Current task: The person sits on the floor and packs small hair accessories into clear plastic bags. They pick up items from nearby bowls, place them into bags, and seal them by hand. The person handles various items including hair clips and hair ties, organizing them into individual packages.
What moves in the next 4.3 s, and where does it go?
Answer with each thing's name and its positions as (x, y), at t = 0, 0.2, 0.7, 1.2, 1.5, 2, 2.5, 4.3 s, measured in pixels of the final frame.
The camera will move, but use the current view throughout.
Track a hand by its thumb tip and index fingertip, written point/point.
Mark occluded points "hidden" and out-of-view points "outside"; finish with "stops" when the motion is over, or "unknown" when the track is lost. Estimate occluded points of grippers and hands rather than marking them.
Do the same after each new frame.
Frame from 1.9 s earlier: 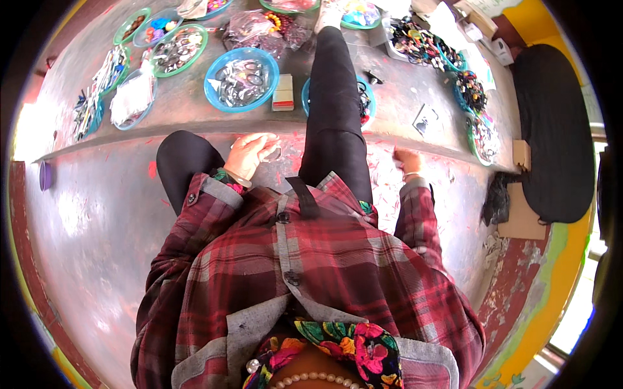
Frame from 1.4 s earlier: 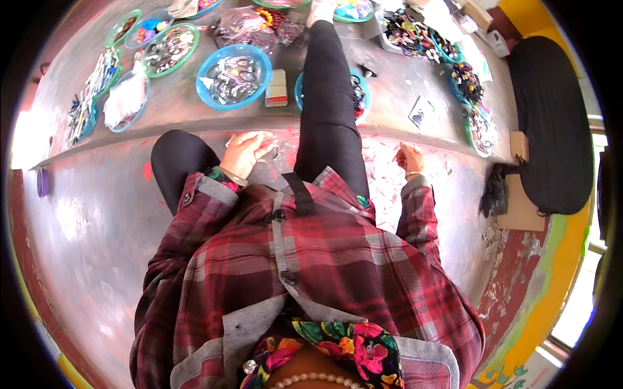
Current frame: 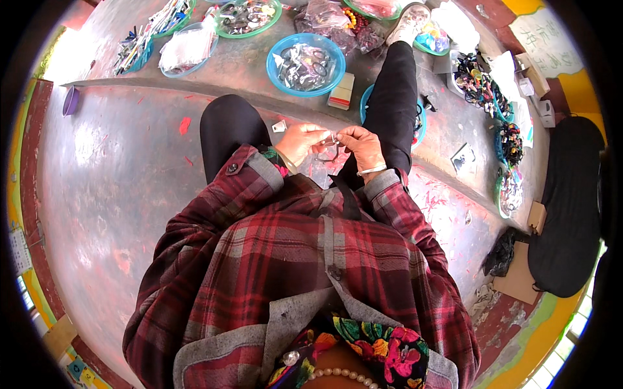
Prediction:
clear bag with a dark hair tie: (328, 150) (327, 153) (330, 155) (330, 154) (329, 150) (329, 152) (328, 153) (325, 135)
left hand: (324, 132)/(330, 134) (323, 130)/(330, 133) (319, 130)/(329, 131) (324, 129)/(332, 131) (321, 128)/(329, 130) (327, 135)/(333, 134) (322, 128)/(329, 133) (305, 115)/(307, 117)
right hand: (340, 136)/(339, 136) (340, 137)/(338, 132) (344, 136)/(341, 132) (344, 137)/(339, 135) (347, 134)/(343, 126) (336, 137)/(336, 137) (342, 134)/(341, 136) (433, 194)/(436, 192)

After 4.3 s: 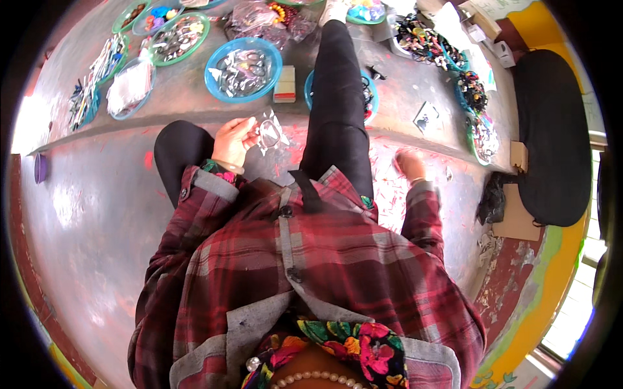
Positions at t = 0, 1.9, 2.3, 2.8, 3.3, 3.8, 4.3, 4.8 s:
clear bag with a dark hair tie: (269, 133) (234, 81) hidden hidden hidden hidden hidden hidden
stack of plastic bags with red stripe: (276, 84) (276, 84) (276, 84) (281, 81) (278, 84) (276, 83) (270, 97) (255, 121)
left hand: (244, 121)/(247, 122) (217, 87)/(220, 88) (239, 111)/(245, 109) (252, 124)/(259, 123) (255, 126)/(261, 126) (254, 129)/(261, 129) (251, 122)/(256, 121) (259, 120)/(266, 117)
right hand: (398, 157)/(401, 154) (296, 113)/(291, 123) (276, 119)/(279, 120) (279, 97)/(291, 90) (281, 97)/(292, 91) (277, 94)/(282, 97) (276, 101)/(276, 105) (274, 127)/(271, 129)

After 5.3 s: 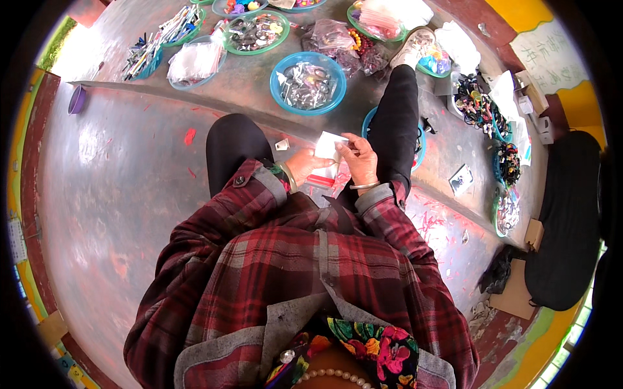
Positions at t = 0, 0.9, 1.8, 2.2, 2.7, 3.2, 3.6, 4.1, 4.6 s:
stack of plastic bags with red stripe: (327, 159) (325, 158) (320, 159) (325, 160) (326, 156) (338, 140) (345, 120) stops
empty clear bag with red strip: hidden hidden hidden (335, 155) (349, 142) (386, 131) (386, 123) (338, 137) (326, 138)
left hand: (331, 160)/(335, 156) (330, 153)/(335, 155) (327, 154)/(331, 152) (331, 168)/(337, 159) (330, 166)/(335, 156) (331, 147)/(332, 142) (331, 131)/(332, 126) (332, 149)/(337, 145) (319, 139)/(325, 138)
right hand: (339, 148)/(343, 135) (339, 143)/(339, 150) (333, 151)/(335, 146) (341, 146)/(340, 145) (366, 134)/(367, 136) (399, 130)/(398, 130) (400, 128)/(400, 126) (355, 141)/(354, 143) (345, 147)/(343, 141)

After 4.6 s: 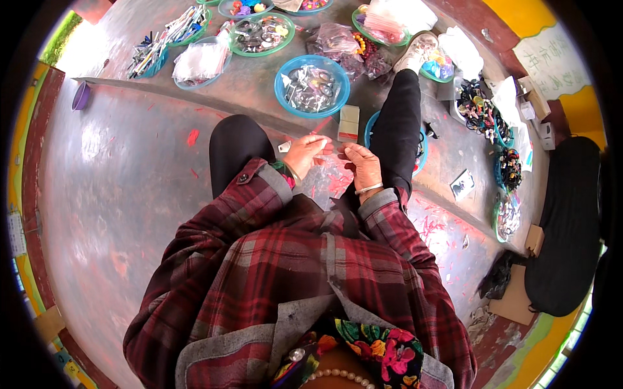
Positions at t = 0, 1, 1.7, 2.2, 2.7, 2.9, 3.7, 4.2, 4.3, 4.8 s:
empty clear bag with red strip: (329, 141) (337, 146) (336, 151) (337, 153) (337, 153) (337, 152) (339, 148) (330, 157) (331, 157) (341, 154)
left hand: (322, 142)/(328, 141) (328, 152)/(334, 145) (327, 152)/(333, 150) (329, 152)/(335, 151) (329, 149)/(333, 151) (327, 147)/(330, 149) (331, 151)/(331, 156) (332, 151)/(327, 154) (333, 152)/(327, 155) (337, 159)/(336, 158)
right hand: (347, 150)/(346, 144) (344, 153)/(340, 152) (341, 159)/(340, 158) (338, 159)/(342, 160) (336, 161)/(343, 163) (338, 159)/(342, 160) (338, 159)/(336, 157) (337, 160)/(333, 159) (337, 159)/(334, 159) (339, 159)/(347, 159)

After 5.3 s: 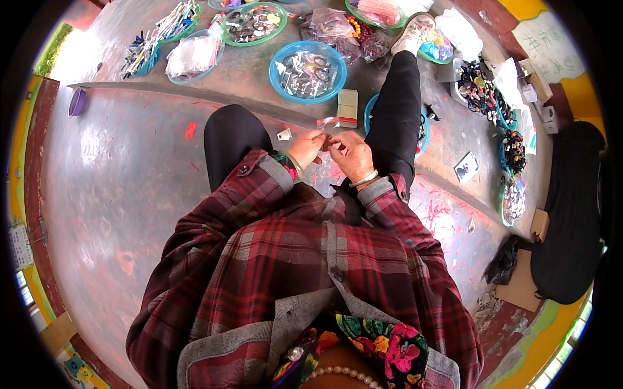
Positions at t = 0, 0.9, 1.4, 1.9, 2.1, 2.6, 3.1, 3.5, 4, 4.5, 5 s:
empty clear bag with red strip: (328, 133) (335, 140) (333, 144) (330, 143) (329, 142) (329, 141) (327, 138) (322, 139) (322, 133) (321, 149) (331, 144)
left hand: (327, 135)/(334, 137) (328, 145)/(329, 144) (327, 143)/(328, 140) (325, 133)/(330, 132) (324, 131)/(329, 131) (324, 129)/(331, 130) (179, 228)/(184, 206) outside outside (319, 150)/(324, 140) (315, 143)/(321, 139)
right hand: (332, 148)/(333, 141) (341, 139)/(343, 139) (341, 141)/(340, 147) (344, 137)/(337, 142) (346, 135)/(337, 142) (343, 137)/(331, 139) (344, 135)/(333, 138) (342, 135)/(333, 139) (342, 138)/(334, 130) (334, 155)/(325, 148) (345, 147)/(340, 140)

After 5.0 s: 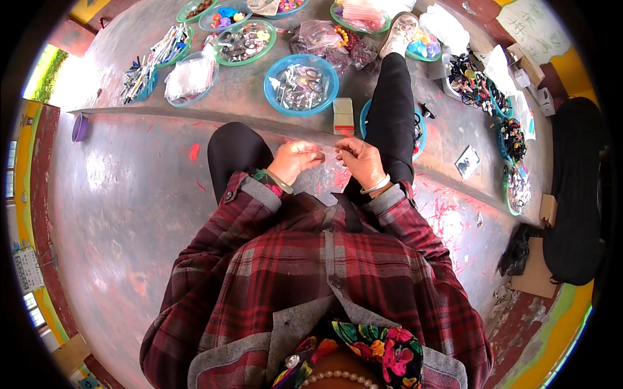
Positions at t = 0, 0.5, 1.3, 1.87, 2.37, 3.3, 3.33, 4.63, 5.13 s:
empty clear bag with red strip: (329, 152) (326, 156) (325, 154) (321, 151) (315, 149) (319, 150) stops
right hand: (342, 154)/(337, 147) (330, 163)/(325, 160) (330, 166)/(323, 162) (331, 164)/(327, 158) (414, 130)/(412, 127) (421, 135)/(423, 134) (422, 135)/(424, 134) (420, 128)/(419, 128) (405, 135)/(415, 139)

